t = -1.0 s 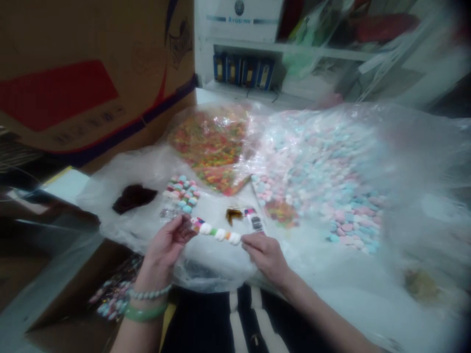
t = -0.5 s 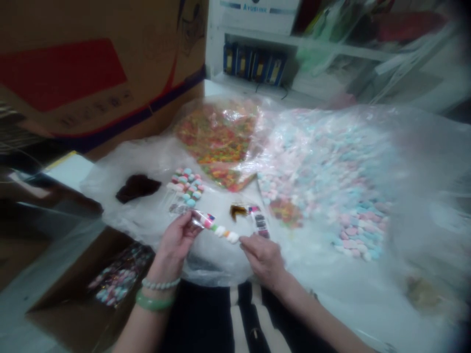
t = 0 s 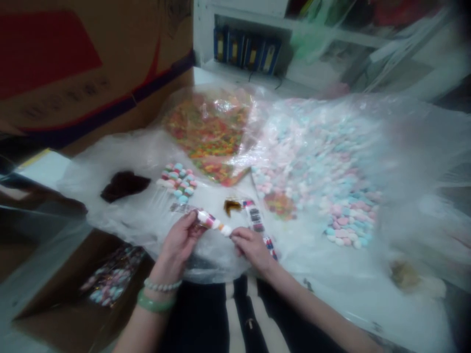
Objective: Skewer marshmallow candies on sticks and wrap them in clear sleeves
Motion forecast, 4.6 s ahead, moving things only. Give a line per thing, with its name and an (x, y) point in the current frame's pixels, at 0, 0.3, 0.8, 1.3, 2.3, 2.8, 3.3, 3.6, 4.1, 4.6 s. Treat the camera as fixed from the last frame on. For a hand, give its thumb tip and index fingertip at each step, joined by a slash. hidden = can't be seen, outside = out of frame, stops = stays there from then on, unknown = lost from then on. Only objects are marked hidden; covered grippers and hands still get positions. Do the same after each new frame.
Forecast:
marshmallow candy skewer: (214, 224) (214, 224) (212, 222) (208, 219) (208, 217) (211, 216) (209, 215) (210, 212) (212, 209) (206, 209)
clear printed sleeve: (191, 213) (194, 210) (201, 210) (198, 208) (203, 212) (203, 211) (205, 210) (208, 209) (210, 207) (204, 208)
left hand: (195, 213)/(198, 211) (197, 212)/(199, 210) (206, 211)/(209, 210) (200, 206)/(206, 202) (209, 203)/(211, 210) (209, 202)/(214, 209) (211, 206)/(214, 208) (216, 209)/(216, 206) (232, 222)/(229, 224) (224, 213)/(227, 213)
right hand: (233, 239)/(229, 243) (234, 240)/(230, 245) (226, 241)/(226, 242) (224, 242)/(223, 241) (222, 236)/(223, 236) (226, 230)/(227, 232) (223, 233)/(222, 233) (226, 230)/(226, 232) (233, 227)/(223, 226) (222, 227)/(217, 226)

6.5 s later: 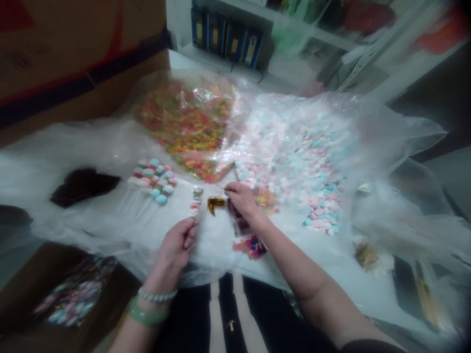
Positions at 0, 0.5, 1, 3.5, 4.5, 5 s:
marshmallow candy skewer: (194, 207) (204, 206) (201, 205) hidden hidden hidden
gold twist tie: (224, 191) (202, 220) (193, 220) hidden hidden hidden
clear printed sleeve: hidden hidden hidden (244, 221) (191, 231) (166, 226)
left hand: (195, 221)/(196, 224) (205, 221)/(202, 229) (201, 219)/(199, 229) (159, 238)/(160, 228) (193, 215)/(188, 220) (172, 218)/(169, 221)
right hand: (228, 191)/(225, 196) (204, 225)/(205, 229) (203, 223)/(200, 227) (255, 223)/(253, 227) (198, 230)/(198, 232) (172, 232)/(182, 233)

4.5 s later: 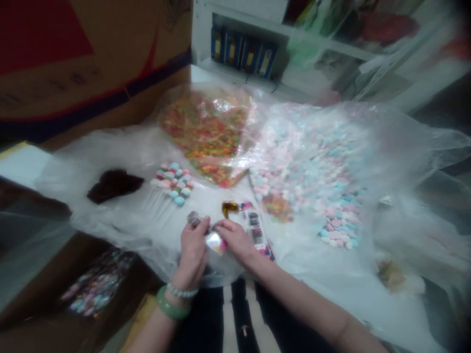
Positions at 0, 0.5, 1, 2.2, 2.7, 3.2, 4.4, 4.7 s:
clear printed sleeve: (208, 232) (185, 225) (173, 226) (158, 242) (175, 246) (200, 251) (201, 227) (180, 219)
marshmallow candy skewer: hidden hidden hidden (183, 204) (191, 253) (208, 252) (202, 209) (216, 218)
left hand: (210, 216)/(204, 221) (191, 218)/(187, 221) (172, 218)/(172, 222) (157, 225)/(154, 227) (176, 226)/(177, 231) (205, 232)/(204, 237) (197, 219)/(199, 218) (174, 218)/(176, 216)
right hand: (214, 231)/(214, 233) (190, 232)/(198, 233) (181, 224)/(189, 234) (194, 226)/(187, 231) (212, 274)/(206, 273) (225, 266)/(225, 266) (213, 225)/(215, 227) (229, 234)/(229, 238)

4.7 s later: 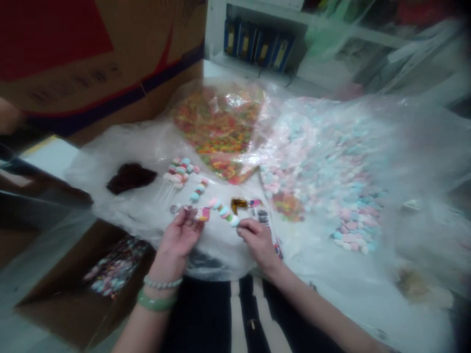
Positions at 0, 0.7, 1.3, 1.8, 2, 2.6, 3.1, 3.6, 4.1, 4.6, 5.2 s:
clear printed sleeve: (190, 213) (192, 213) (195, 212) (193, 213) (196, 214) (192, 210) (210, 208) (211, 210) (213, 211) (222, 208) (215, 206)
marshmallow candy skewer: (225, 213) (220, 219) (215, 223) (206, 223) (209, 226) (206, 220) (216, 216) (215, 215) (215, 214) (224, 212) (217, 209)
left hand: (184, 211)/(186, 210) (185, 213)/(189, 207) (191, 209)/(196, 207) (197, 214)/(200, 212) (201, 216)/(204, 215) (195, 209)/(196, 202) (213, 204)/(212, 202) (212, 202)/(215, 203) (217, 205)/(216, 206) (240, 226)/(230, 231) (233, 214)/(238, 213)
right hand: (237, 229)/(238, 233) (241, 233)/(235, 235) (234, 239)/(232, 243) (231, 248)/(223, 241) (234, 248)/(224, 246) (233, 240)/(228, 245) (237, 243)/(232, 250) (233, 240)/(234, 239) (236, 241)/(236, 241) (240, 232)/(230, 229) (231, 227)/(224, 230)

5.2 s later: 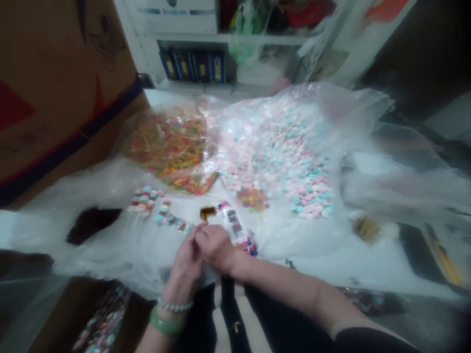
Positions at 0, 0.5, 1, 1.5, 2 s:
clear printed sleeve: (179, 225) (193, 222) (187, 222) (180, 223) (193, 217)
marshmallow candy skewer: (182, 227) (193, 225) (187, 225) (181, 226) (192, 220)
gold twist tie: hidden hidden hidden (211, 209) (201, 234)
left hand: (200, 226)/(203, 223) (204, 237)/(206, 241) (190, 237)/(188, 243) (187, 237)/(187, 240) (197, 232)/(196, 238)
right hand: (198, 239)/(194, 244) (202, 239)/(203, 232) (215, 205)/(213, 207) (215, 205)/(214, 210) (207, 236)/(203, 240)

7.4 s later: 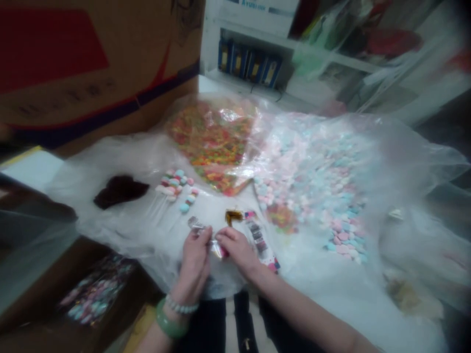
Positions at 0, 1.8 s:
marshmallow candy skewer: (189, 200) (222, 202)
right hand: (217, 240)/(218, 242) (234, 220)/(232, 217)

